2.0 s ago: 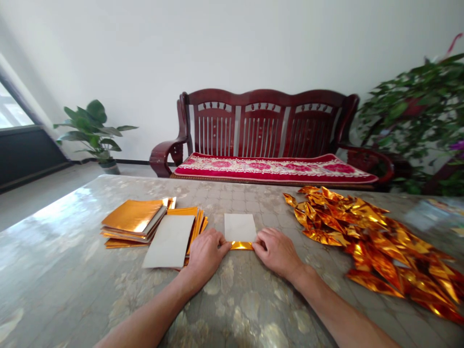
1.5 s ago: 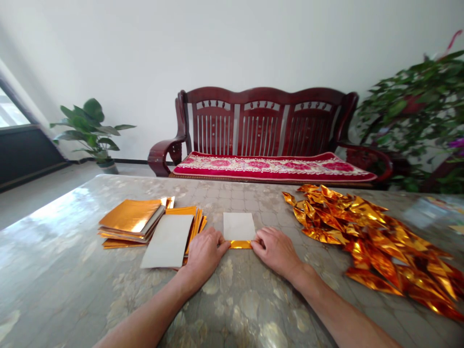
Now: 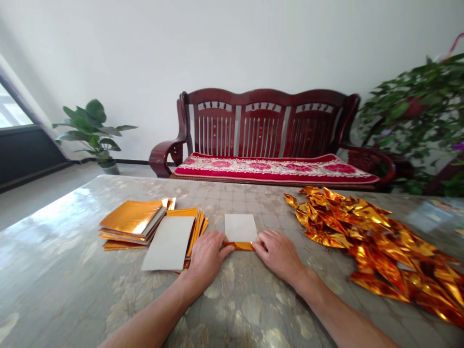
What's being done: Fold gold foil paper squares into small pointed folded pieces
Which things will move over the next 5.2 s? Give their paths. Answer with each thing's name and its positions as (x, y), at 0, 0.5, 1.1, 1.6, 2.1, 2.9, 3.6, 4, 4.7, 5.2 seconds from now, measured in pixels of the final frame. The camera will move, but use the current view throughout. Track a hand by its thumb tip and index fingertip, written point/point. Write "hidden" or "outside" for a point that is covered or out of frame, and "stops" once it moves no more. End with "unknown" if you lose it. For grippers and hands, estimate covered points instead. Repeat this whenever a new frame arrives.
left hand: (232, 246)/(225, 248) (229, 243)/(224, 248) (229, 242)/(223, 248) (230, 242)/(223, 248) (231, 244)/(229, 238) (233, 244)/(233, 248) (229, 244)/(232, 246) (234, 248)/(237, 249) (236, 262)/(245, 253) (233, 261)/(239, 254)
right hand: (257, 241)/(261, 248) (254, 243)/(261, 249) (255, 244)/(260, 249) (256, 243)/(260, 247) (256, 242)/(260, 247) (257, 242)/(260, 242) (257, 242)/(260, 243) (257, 242)/(260, 243) (255, 247)/(251, 250) (252, 254)/(245, 250)

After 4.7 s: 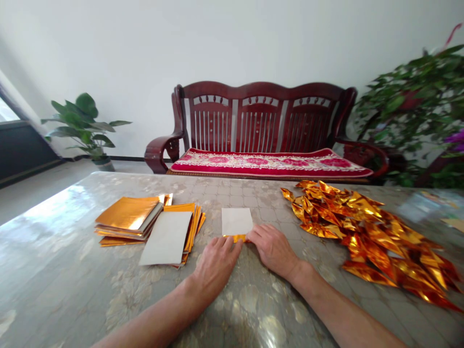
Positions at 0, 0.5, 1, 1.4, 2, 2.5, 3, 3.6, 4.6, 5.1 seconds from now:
gold foil paper sheet with white back: (237, 225) (238, 225) (238, 225) (239, 229) (239, 230) (242, 233) (242, 233) (242, 233) (225, 225) (236, 224)
left hand: (233, 254)/(242, 246) (230, 254)/(236, 247) (223, 252)/(226, 249) (221, 253)/(224, 251) (228, 256)/(229, 256) (235, 261)/(235, 264) (233, 264)/(236, 265) (234, 263)/(237, 264) (231, 246)/(238, 244) (240, 249)/(247, 246)
right hand: (252, 239)/(248, 242) (249, 247)/(242, 243) (256, 246)/(252, 246) (266, 238)/(260, 242) (258, 234)/(260, 231) (260, 234)/(263, 234) (263, 232)/(263, 235) (263, 233)/(262, 236) (258, 232)/(254, 224) (246, 232)/(245, 235)

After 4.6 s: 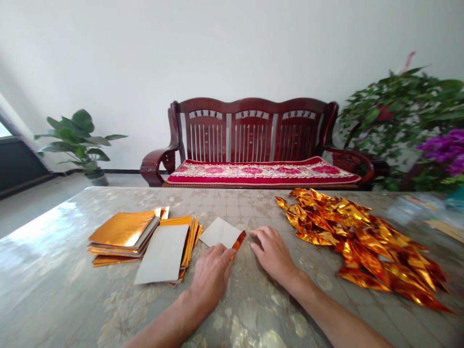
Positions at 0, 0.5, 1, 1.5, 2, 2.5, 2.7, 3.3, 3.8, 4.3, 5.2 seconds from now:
gold foil paper sheet with white back: (223, 237) (233, 236) (229, 238) (240, 238) stops
left hand: (229, 259)/(236, 256) (238, 261)/(245, 257) (236, 257)/(240, 251) (230, 250)/(231, 253) (226, 250)/(225, 258) (226, 246)/(220, 255) (226, 246)/(220, 254) (226, 245)/(220, 252) (225, 246)/(220, 251) (227, 250)/(235, 245) (226, 266)/(234, 256)
right hand: (255, 243)/(250, 234) (243, 244)/(243, 247) (247, 249)/(244, 249) (247, 252)/(244, 251) (249, 249)/(247, 254) (252, 245)/(247, 244) (251, 244)/(247, 245) (250, 245)/(247, 245) (249, 246)/(248, 247) (247, 248)/(247, 249) (261, 258)/(254, 256)

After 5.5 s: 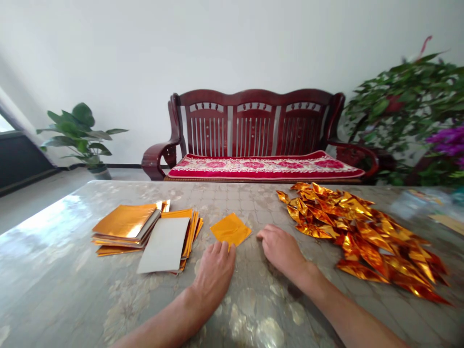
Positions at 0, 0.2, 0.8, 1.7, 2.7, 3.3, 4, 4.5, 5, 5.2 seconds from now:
gold foil paper sheet with white back: (231, 231) (230, 234) (233, 243) (241, 234) (238, 235) stops
left hand: (227, 259)/(234, 250) (233, 263)/(239, 255) (242, 262)/(249, 256) (229, 241)/(233, 240) (230, 242)/(230, 243) (229, 240)/(228, 238) stops
right hand: (266, 238)/(258, 242) (257, 234)/(253, 235) (252, 233)/(249, 229) (254, 235)/(249, 238) (250, 237)/(246, 239) (250, 236)/(250, 239) (249, 235)/(251, 240) (247, 237)/(250, 240) stops

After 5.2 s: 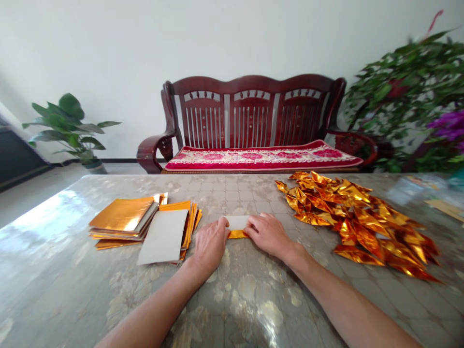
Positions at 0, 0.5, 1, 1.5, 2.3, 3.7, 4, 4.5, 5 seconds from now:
left hand: (227, 230)/(226, 227) (226, 230)/(226, 231) (232, 246)/(238, 240) (223, 250)/(231, 235) (226, 231)/(228, 223) (233, 240)/(235, 240) (229, 243)/(233, 244) (239, 252)/(234, 248) (231, 236)/(232, 240)
right hand: (247, 228)/(250, 230) (247, 228)/(250, 230) (246, 233)/(244, 234) (258, 243)/(248, 230) (254, 236)/(251, 239) (249, 240)/(242, 242) (248, 252)/(241, 246) (248, 240)/(248, 244) (252, 227)/(250, 232)

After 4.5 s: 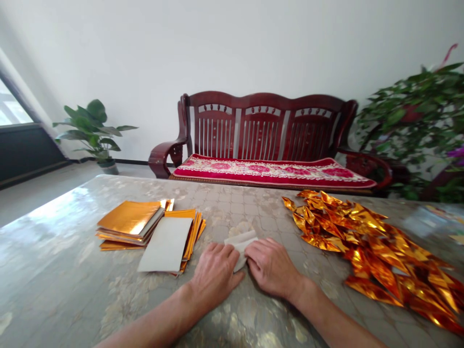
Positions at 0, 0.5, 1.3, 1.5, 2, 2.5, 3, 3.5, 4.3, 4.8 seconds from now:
left hand: (241, 270)/(236, 265) (234, 251)/(234, 256) (231, 245)/(230, 250) (231, 247)/(229, 250) (230, 247)/(229, 248) (230, 247)/(229, 248) (228, 245)/(227, 249) (229, 245)/(229, 242) (243, 271)/(249, 255) (245, 273)/(249, 255)
right hand: (251, 258)/(250, 262) (256, 245)/(253, 250) (256, 246)/(256, 251) (256, 246)/(256, 250) (262, 244)/(259, 247) (261, 242)/(262, 249) (263, 245)/(262, 251) (262, 245)/(261, 250) (263, 241)/(262, 246) (254, 242)/(256, 231)

